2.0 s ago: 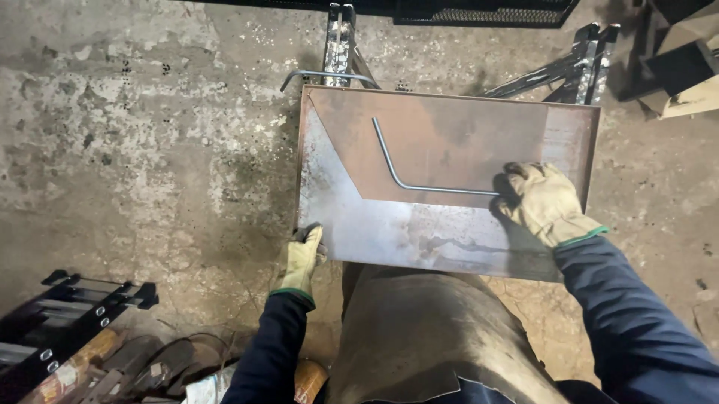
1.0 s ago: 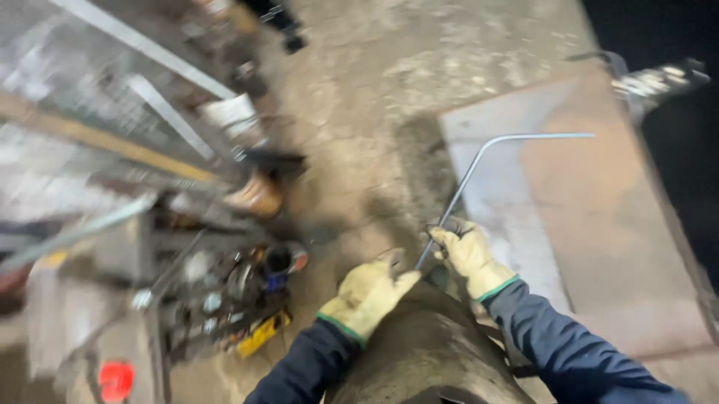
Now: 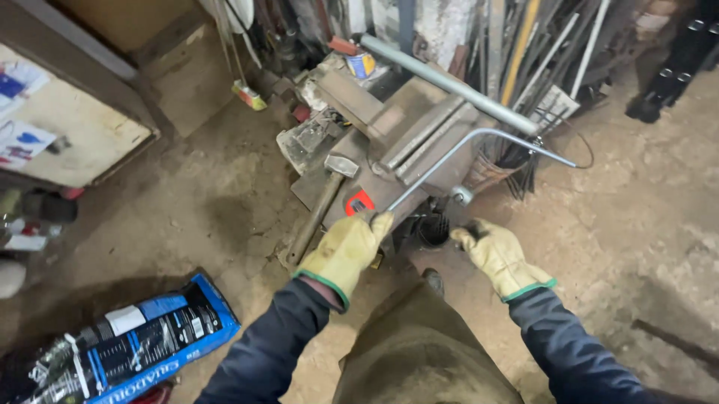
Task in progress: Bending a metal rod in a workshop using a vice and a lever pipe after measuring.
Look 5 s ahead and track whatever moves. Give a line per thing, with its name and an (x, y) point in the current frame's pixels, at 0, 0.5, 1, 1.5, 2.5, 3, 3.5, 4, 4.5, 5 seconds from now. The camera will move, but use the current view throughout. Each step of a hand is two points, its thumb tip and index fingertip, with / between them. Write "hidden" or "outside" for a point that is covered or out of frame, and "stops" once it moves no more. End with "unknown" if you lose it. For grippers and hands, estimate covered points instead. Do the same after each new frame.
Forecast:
bent metal rod: (451, 153) (440, 145) (435, 145) (427, 150) stops
red tape measure: (359, 204) (359, 204) (359, 204) (359, 204) (356, 304) (300, 309) (290, 286) (322, 258) (351, 214) hidden
steel vice handle: (462, 213) (483, 206) (424, 250) (423, 238) (423, 238) (423, 238) (423, 238) (423, 238) (423, 238) (429, 232)
left hand: (388, 215)/(374, 223) (383, 198)/(370, 211) (378, 195)/(367, 210) (357, 209)/(342, 206) (366, 335)/(357, 268) (302, 323)/(311, 297) (298, 293)/(307, 271) (335, 284)/(322, 243) (358, 194)/(355, 190) (391, 183)/(383, 188)
right hand: (459, 235)/(460, 230) (481, 211)/(497, 189) (424, 270)/(410, 268) (447, 283)/(450, 277) (378, 297)/(371, 279) (434, 209)/(424, 224) (423, 216)/(421, 232) (418, 241)/(418, 238) (427, 252)/(434, 231) (386, 282)/(386, 272)

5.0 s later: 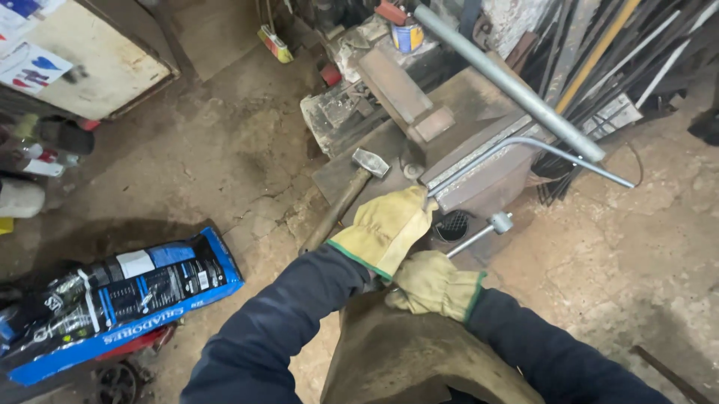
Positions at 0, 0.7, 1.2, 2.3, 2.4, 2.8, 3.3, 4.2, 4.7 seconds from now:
red tape measure: hidden hidden hidden (386, 211) (383, 229) (375, 313) (313, 305) (328, 267) (371, 212)
steel vice handle: (458, 248) (514, 220) (516, 210) (446, 252) stops
left hand: (434, 200)/(421, 201) (437, 198)/(425, 194) (439, 203)/(428, 197) (399, 244)/(380, 208) (395, 257)/(380, 220) (377, 349)/(379, 264) (317, 329)/(322, 284) (344, 286)/(342, 248) (382, 193)/(374, 187)
right hand: (403, 297)/(403, 283) (514, 198)/(513, 197) (522, 190)/(530, 174) (451, 274)/(457, 267) (445, 272)/(452, 260) (397, 301)/(399, 287) (460, 212)/(448, 234) (461, 236)/(454, 244) (457, 262)/(458, 261)

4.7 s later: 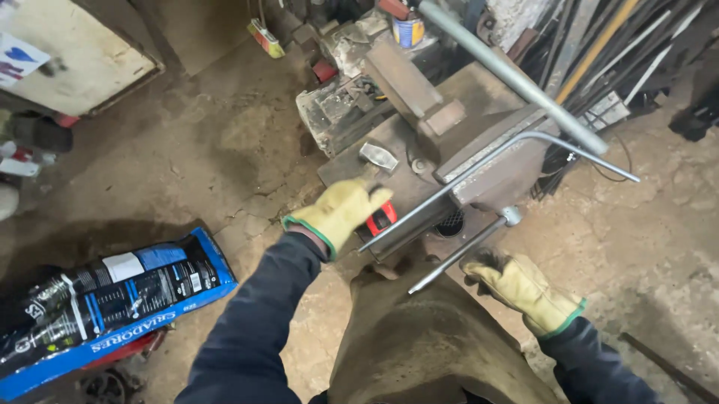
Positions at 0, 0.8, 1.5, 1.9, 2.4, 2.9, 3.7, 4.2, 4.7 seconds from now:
red tape measure: (381, 218) hidden hidden (388, 215) (387, 305) (326, 317) (339, 282) (335, 278) (372, 235)
steel vice handle: (460, 254) (499, 230) (458, 261) (459, 256) (459, 256) (459, 256) (459, 256) (459, 256) (473, 245)
left hand: (392, 199)/(383, 192) (399, 258)/(404, 237) (450, 200)/(433, 204) (396, 237)/(381, 212) (394, 336)/(380, 263) (331, 345)/(333, 297) (330, 286)/(343, 260) (329, 288)/(341, 260) (382, 257)/(364, 231)
right hand: (466, 267)/(466, 267) (488, 229)/(491, 230) (467, 263)/(447, 261) (463, 276)/(468, 280) (424, 294)/(429, 283) (470, 231)/(459, 244) (468, 241)/(460, 245) (448, 265)/(452, 255) (402, 311)/(415, 297)

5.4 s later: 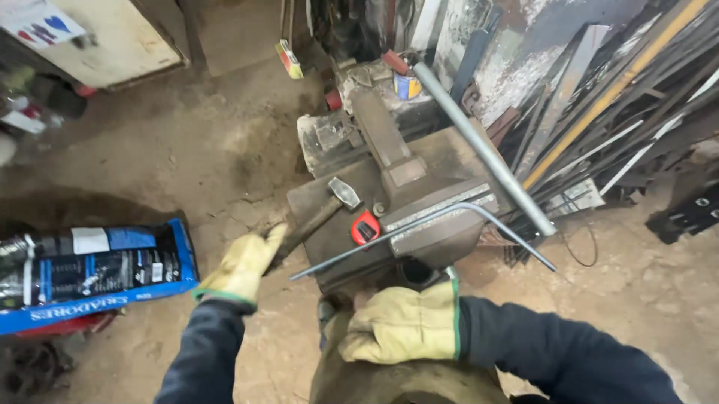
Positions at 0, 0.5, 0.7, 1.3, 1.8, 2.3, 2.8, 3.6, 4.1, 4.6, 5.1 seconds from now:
galvanized steel pipe: (484, 148) (486, 152) (477, 148) (550, 290) outside outside (676, 403) (244, 332) (292, 283) (304, 274) (302, 275)
steel vice handle: (433, 283) (417, 308) (417, 308) (416, 301) (402, 291) (404, 289) (443, 293) (452, 276) stops
left hand: (285, 233)/(272, 243) (345, 272)/(326, 262) (349, 271)/(327, 258) (392, 347)/(386, 321) (383, 334)/(379, 333) (369, 308)/(386, 328) (439, 314)/(439, 335) (176, 394)/(162, 393) (200, 353)/(194, 341) (191, 360)/(179, 346) (199, 374)/(178, 364)
right hand: (359, 358)/(371, 349) (526, 237)/(537, 221) (518, 223)/(533, 214) (518, 376)/(522, 382) outside outside outside (230, 327)/(228, 329) (185, 381)/(190, 354) (209, 338)/(218, 332) (226, 352)/(233, 348)

